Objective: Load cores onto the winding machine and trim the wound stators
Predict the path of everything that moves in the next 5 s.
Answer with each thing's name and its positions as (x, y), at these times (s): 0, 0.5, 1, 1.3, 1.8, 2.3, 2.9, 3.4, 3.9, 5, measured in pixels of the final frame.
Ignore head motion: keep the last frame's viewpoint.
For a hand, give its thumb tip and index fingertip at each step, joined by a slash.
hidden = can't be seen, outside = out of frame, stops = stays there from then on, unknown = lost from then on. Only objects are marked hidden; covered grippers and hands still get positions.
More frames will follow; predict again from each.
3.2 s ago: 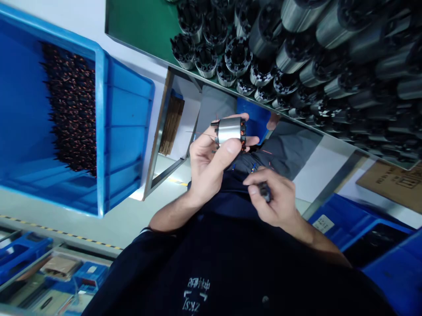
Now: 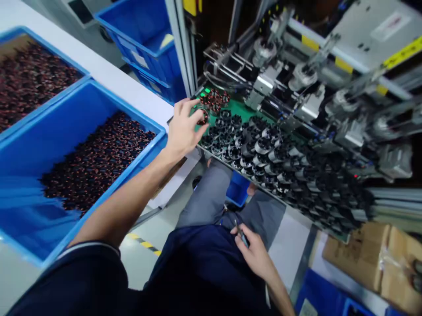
teal-handled wire cutters: (241, 234) (281, 215) (269, 207) (284, 211) (250, 236) (248, 223) (260, 213) (244, 213) (228, 214) (255, 212)
copper-wound stator: (201, 116) (236, 205) (240, 200) (240, 194) (234, 192) (240, 200) (126, 153) (137, 161) hidden hidden
copper-wound stator: hidden hidden hidden hidden hidden hidden (212, 109) (212, 109) (212, 109) (218, 157)
left hand: (217, 127)/(206, 124) (253, 223)/(240, 207) (243, 211)/(242, 203) (242, 206)/(235, 203) (237, 198)/(235, 197) (249, 212)/(238, 210) (137, 170)/(129, 160) (140, 169)/(140, 170) (129, 160)/(143, 156) (225, 164)/(214, 158)
right hand: (235, 231)/(230, 232) (249, 212)/(246, 203) (250, 214)/(249, 217) (264, 221)/(266, 229) (240, 234)/(237, 231) (239, 225)/(241, 231) (247, 216)/(244, 215) unknown

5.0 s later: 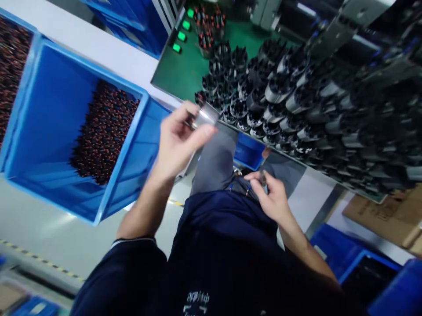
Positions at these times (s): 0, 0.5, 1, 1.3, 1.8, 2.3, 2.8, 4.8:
teal-handled wire cutters: (262, 180) (298, 193) (300, 183) (290, 177) (277, 175) (296, 181) (255, 191) (234, 189)
copper-wound stator: (204, 118) (241, 172) (244, 177) (241, 179) (235, 167) (234, 167) (236, 170) hidden
left hand: (212, 127)/(203, 120) (261, 196)/(247, 177) (257, 194)/(253, 184) (249, 188)/(246, 182) (244, 179)/(241, 172) (234, 176)/(235, 175) (245, 181)/(242, 175) (115, 135)/(115, 128)
right hand: (250, 180)/(244, 179) (255, 189)/(251, 179) (258, 186)/(256, 180) (252, 185)/(252, 184) (247, 191)/(254, 192) (269, 189)/(269, 192) (244, 195)/(245, 197) (222, 194)/(223, 187)

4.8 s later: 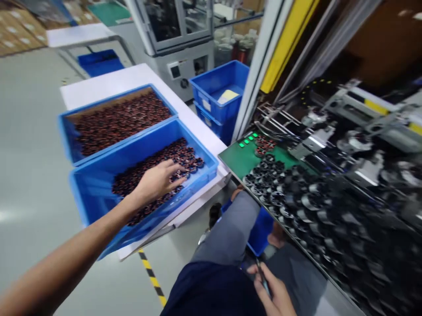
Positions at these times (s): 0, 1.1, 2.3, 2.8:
teal-handled wire cutters: (262, 276) (366, 311) (341, 284) (300, 290)
copper-wound stator: hidden (306, 267) (286, 252) (295, 260)
left hand: (188, 180)/(188, 173) (321, 297)/(310, 272) (293, 258)/(283, 258) (312, 277)/(294, 266)
right hand: (251, 278)/(247, 268) (314, 287)/(316, 273) (319, 288)/(307, 286) (287, 286)/(293, 294)

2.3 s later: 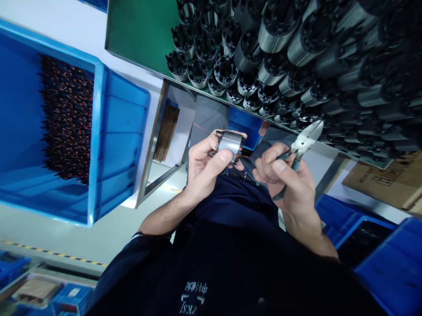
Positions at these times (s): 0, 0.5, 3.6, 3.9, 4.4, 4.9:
teal-handled wire cutters: (300, 147) (254, 173) hidden (261, 155) (288, 166) (286, 161)
copper-wound stator: (228, 147) (238, 150) hidden hidden hidden hidden
copper-wound stator: hidden hidden outside outside (221, 161) (226, 165)
left hand: (230, 151)/(232, 153) (251, 163)/(244, 155) outside outside/(151, 23) (242, 178)/(228, 165) (246, 180)/(232, 171)
right hand: (269, 165)/(262, 166) (240, 176)/(245, 181) unknown

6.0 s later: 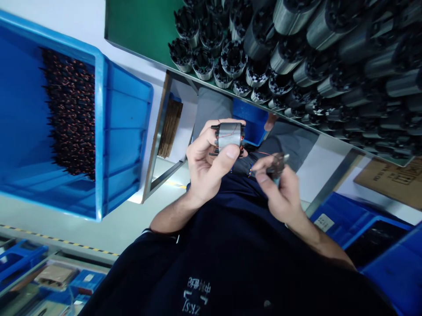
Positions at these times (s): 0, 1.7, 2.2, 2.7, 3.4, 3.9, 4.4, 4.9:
teal-handled wire cutters: (277, 167) hidden hidden (235, 165) (274, 161) (301, 161) (307, 150) (297, 156)
copper-wound stator: (229, 140) (128, 112) (119, 127) hidden hidden hidden hidden hidden
copper-wound stator: outside outside outside outside outside (228, 157) (236, 158) (230, 168)
left hand: (242, 151)/(242, 143) (131, 114)/(126, 115) (125, 131)/(120, 134) outside outside (252, 180)/(237, 164) (244, 176)/(243, 166) (253, 187)/(241, 173)

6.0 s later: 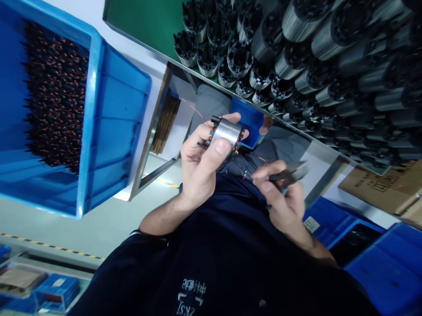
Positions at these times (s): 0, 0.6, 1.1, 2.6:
teal-handled wire cutters: (285, 178) (252, 178) (253, 169) (229, 162)
copper-wound stator: (226, 136) (238, 152) (236, 147) (116, 101)
left hand: (236, 148)/(233, 141) (261, 171)/(240, 155) (260, 162)/(244, 152) (123, 112)/(128, 100)
right hand: (261, 182)/(252, 175) (232, 184)/(237, 185) (236, 176)/(248, 188) (217, 171)/(221, 165)

